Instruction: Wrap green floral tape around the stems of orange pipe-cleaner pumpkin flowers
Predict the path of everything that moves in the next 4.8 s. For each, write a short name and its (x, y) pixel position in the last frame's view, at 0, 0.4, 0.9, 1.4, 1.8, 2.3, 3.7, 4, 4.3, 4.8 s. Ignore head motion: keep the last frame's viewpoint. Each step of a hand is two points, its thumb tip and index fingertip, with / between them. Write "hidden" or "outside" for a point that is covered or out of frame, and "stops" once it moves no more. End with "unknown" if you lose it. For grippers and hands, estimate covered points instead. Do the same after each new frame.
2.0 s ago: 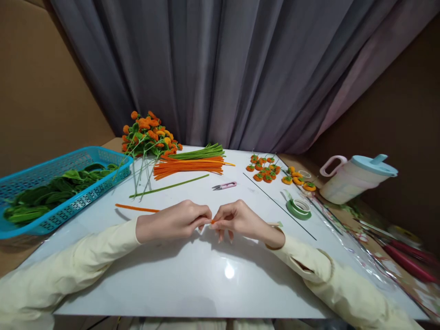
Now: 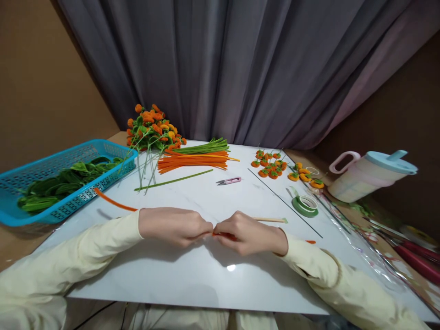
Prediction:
long orange pipe cleaner: (214, 234) (212, 237) (212, 237) (213, 237) (216, 230) (215, 236) (193, 167) (192, 179) (182, 178) (182, 172)
thin wooden stick: (263, 219) (263, 219) (263, 219) (263, 219) (263, 219) (263, 219) (263, 219) (254, 219) (232, 229) (227, 230)
left hand: (202, 237)/(198, 243) (203, 240)/(197, 249) (206, 240)/(195, 247) (206, 240)/(197, 246) (208, 229)/(202, 239) (210, 238)/(201, 245) (220, 214)/(210, 225) (220, 213)/(212, 216) (214, 201)/(208, 210) (223, 225)/(216, 227)
right hand: (221, 236)/(224, 245) (219, 240)/(228, 252) (217, 238)/(221, 242) (219, 242)/(223, 247) (221, 232)/(230, 238) (218, 238)/(227, 245) (260, 192)/(257, 193) (257, 222)/(247, 220) (227, 234)/(215, 228) (216, 236)/(218, 238)

